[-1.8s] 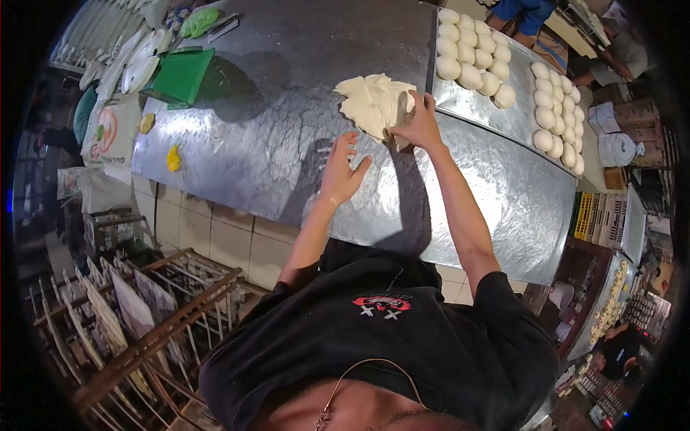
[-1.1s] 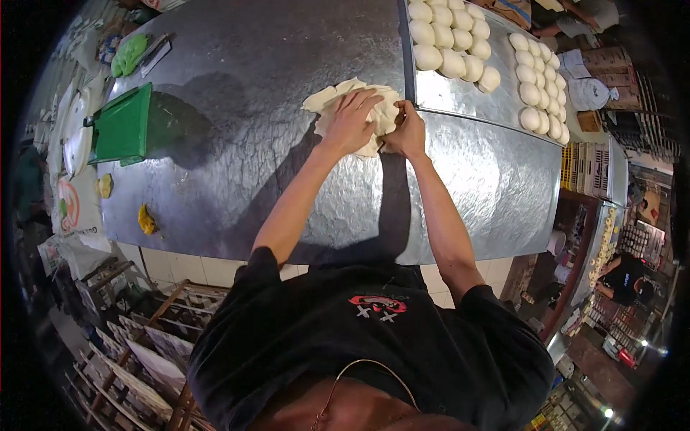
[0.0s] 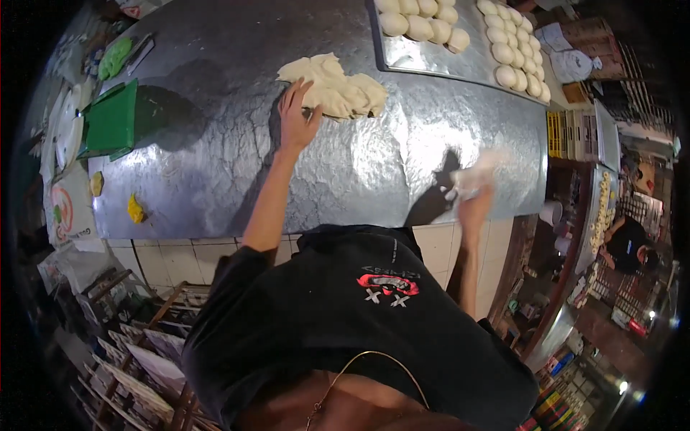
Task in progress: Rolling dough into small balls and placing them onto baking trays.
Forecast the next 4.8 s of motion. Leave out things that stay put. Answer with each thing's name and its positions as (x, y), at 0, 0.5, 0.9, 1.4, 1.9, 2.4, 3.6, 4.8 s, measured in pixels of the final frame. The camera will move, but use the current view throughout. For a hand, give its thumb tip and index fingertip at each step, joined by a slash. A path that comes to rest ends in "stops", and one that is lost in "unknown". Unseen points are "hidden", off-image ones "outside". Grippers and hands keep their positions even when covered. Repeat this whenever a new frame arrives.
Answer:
dough piece: (332, 88) (312, 82) (313, 85) (309, 86) (280, 194) (276, 131) (227, 185) (301, 168)
dough piece: (472, 177) (461, 161) (461, 161) (461, 161) (461, 161) (461, 161) (503, 207) (424, 170)
dough piece: hidden hidden (573, 177) (459, 123) stops
dough piece: hidden hidden hidden hidden hidden (363, 51) (360, 77) (360, 77)
left hand: (322, 109)/(316, 85) (331, 107)/(337, 81) (327, 108)/(329, 76) (324, 115)/(299, 101) (289, 221)/(265, 190) (277, 160)/(260, 135) (261, 182)/(242, 176) (312, 168)/(304, 163)
right hand: (460, 188)/(485, 175) (350, 100)/(355, 83) (581, 192)/(599, 176) (416, 146)/(426, 129) (308, 93)/(303, 89) (359, 95)/(357, 75) (483, 195)/(489, 199) (427, 148)/(429, 154)

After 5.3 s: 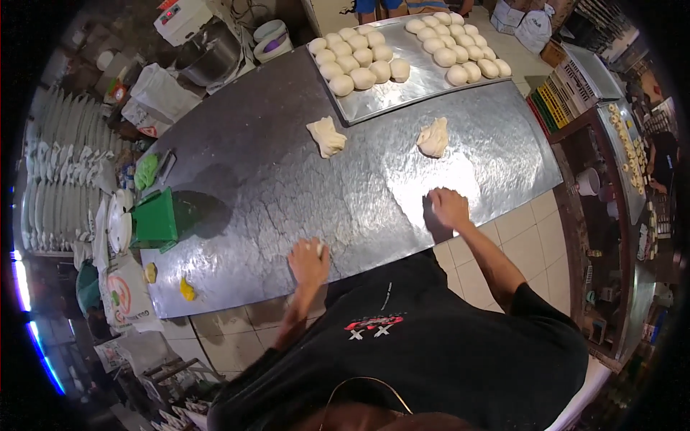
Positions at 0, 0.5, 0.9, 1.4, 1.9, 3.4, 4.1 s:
dough piece: (315, 252) (328, 231) (292, 220) (309, 265) (289, 231) (356, 94) (356, 94)
dough piece: (440, 205) (430, 197) (447, 173) (424, 216) (432, 179) (378, 88) (378, 88)
dough piece: (327, 137) (327, 137) (327, 137) (327, 137) (327, 137) (327, 137) (343, 135)
left hand: (327, 247)/(316, 242) (323, 225)/(323, 223) (307, 216)/(301, 218) (326, 253)/(320, 255) (299, 224)/(285, 215) (335, 95)/(312, 84) (341, 131)/(336, 144)
right hand: (432, 193)/(435, 197) (435, 184)/(437, 186) (436, 165)/(443, 170) (413, 206)/(418, 208) (420, 182)/(436, 167) (387, 87)/(392, 59) (427, 131)/(429, 142)

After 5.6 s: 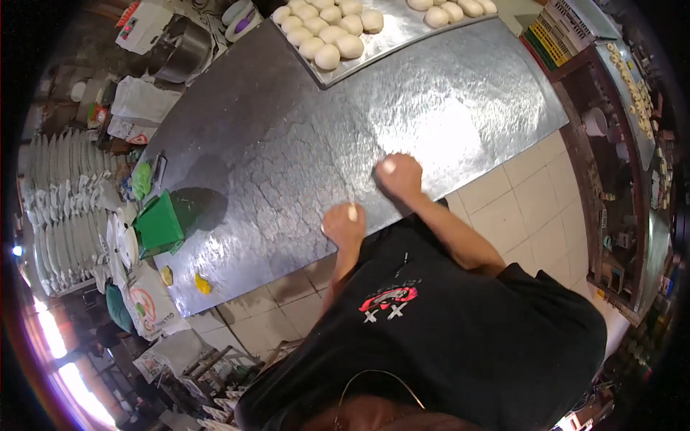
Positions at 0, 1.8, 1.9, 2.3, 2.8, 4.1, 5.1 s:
dough piece: (389, 167) (427, 131) (427, 131) (431, 132) (390, 89) (414, 24) (414, 24)
dough piece: (349, 214) (314, 196) (319, 202) (303, 212) (312, 156) (395, 36) (395, 36)
left hand: (357, 205)/(348, 205) (332, 195)/(322, 192) (332, 199)/(323, 195) (303, 200)/(297, 191) (323, 143)/(306, 142) (317, 187)/(309, 181) (307, 196)/(288, 190)
right hand: (379, 165)/(388, 163) (412, 116)/(415, 119) (411, 123)/(414, 127) (411, 106)/(415, 101) (374, 95)/(388, 84) (370, 86)/(388, 75) (464, 132)/(480, 117)

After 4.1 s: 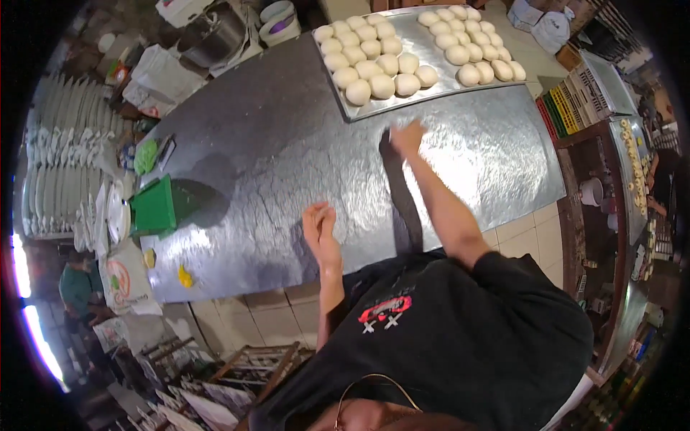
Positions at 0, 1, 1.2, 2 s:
left hand: (309, 226)/(302, 219) (295, 228)/(278, 219) (293, 227)/(274, 223) (400, 339)/(403, 334)
right hand: (370, 130)/(389, 121) (452, 186)/(469, 172) (447, 184)/(465, 171) (453, 185)/(461, 175)

